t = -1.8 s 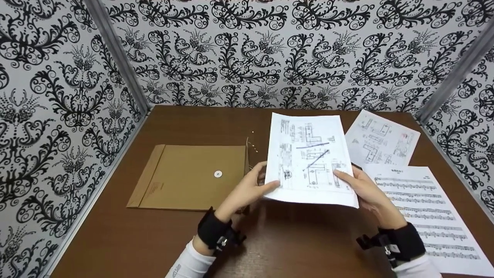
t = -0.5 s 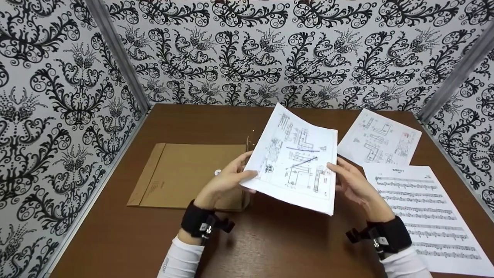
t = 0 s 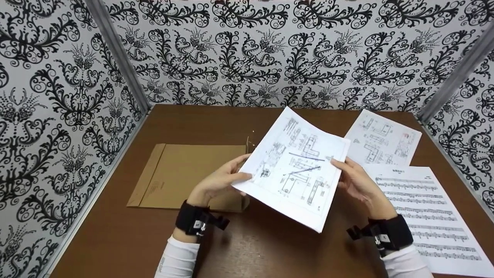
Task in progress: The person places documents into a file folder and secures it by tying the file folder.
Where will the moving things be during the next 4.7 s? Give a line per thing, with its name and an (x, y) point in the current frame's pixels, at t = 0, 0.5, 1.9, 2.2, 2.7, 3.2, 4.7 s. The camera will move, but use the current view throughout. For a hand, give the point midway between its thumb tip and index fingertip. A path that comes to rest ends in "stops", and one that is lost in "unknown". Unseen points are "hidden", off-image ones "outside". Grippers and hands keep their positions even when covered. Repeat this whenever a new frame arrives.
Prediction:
stack of technical drawing sheets: (295, 168) (293, 173) (301, 169) (304, 163) (306, 159) (303, 157) (289, 165)
left hand: (255, 167) (252, 170) (250, 163) (253, 162) (256, 162) (271, 170) (257, 169)
right hand: (330, 159) (335, 159) (344, 156) (348, 154) (351, 151) (348, 152) (343, 157)

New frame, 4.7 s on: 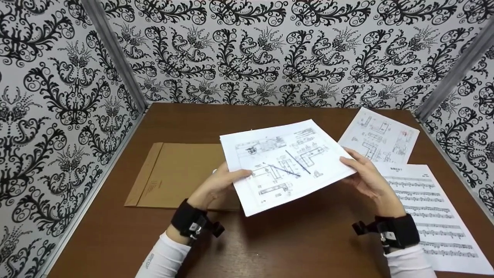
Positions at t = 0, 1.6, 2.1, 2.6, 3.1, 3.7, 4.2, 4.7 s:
stack of technical drawing sheets: (287, 164) (290, 183) (291, 185) (291, 185) (292, 179) (292, 173) (293, 173) (297, 172)
left hand: (255, 167) (254, 182) (253, 183) (254, 183) (246, 177) (236, 173) (239, 176) (246, 177)

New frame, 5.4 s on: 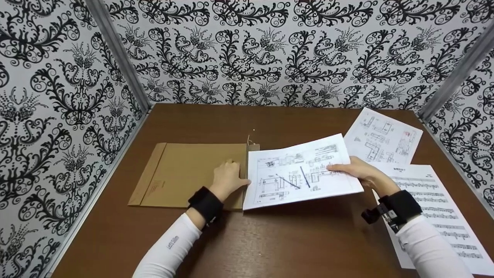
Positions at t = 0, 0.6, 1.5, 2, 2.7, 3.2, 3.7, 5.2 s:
stack of technical drawing sheets: (299, 173) (298, 170) (296, 171) (294, 170) (293, 164) (292, 165) (287, 165) (266, 171)
right hand: (328, 168) (325, 162) (324, 165) (322, 164) (318, 160) (317, 161) (312, 164) (283, 170)

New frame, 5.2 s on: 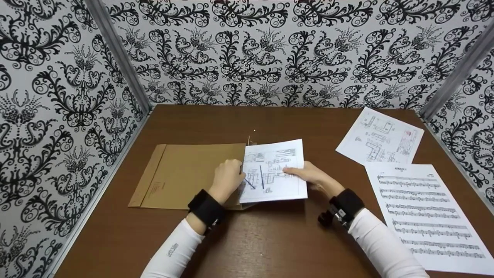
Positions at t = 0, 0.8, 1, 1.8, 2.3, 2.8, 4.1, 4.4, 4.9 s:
stack of technical drawing sheets: (266, 171) (259, 171) (259, 172) (255, 172) (256, 172) (255, 172) (251, 173) (250, 172) (247, 172)
right hand: (283, 171) (266, 170) (264, 170) (254, 168) (258, 165) (260, 165) (249, 174) (248, 175) (244, 174)

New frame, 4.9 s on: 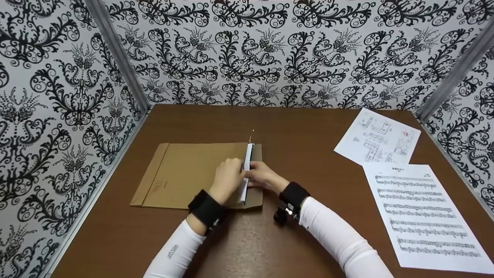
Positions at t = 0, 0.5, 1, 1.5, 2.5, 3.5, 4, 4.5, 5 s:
left hand: (243, 174) (242, 172) (242, 167) (242, 167) (242, 167) (246, 183) (257, 179) (276, 188) (288, 200)
right hand: (243, 174) (239, 173) (237, 172) (236, 173) (242, 174) (269, 175) (308, 184) (353, 191) (385, 198)

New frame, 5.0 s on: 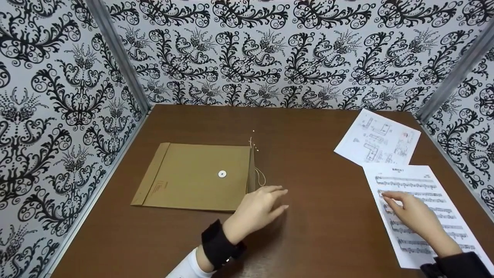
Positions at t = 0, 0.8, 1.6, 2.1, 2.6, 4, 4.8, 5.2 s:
sheet music page: (422, 212) (422, 212) hidden hidden (368, 208) (324, 199) (320, 199) (320, 199)
left hand: (288, 200) (291, 210) (294, 216) (295, 218) (298, 219) (297, 214) stops
right hand: (385, 199) (434, 217) unknown

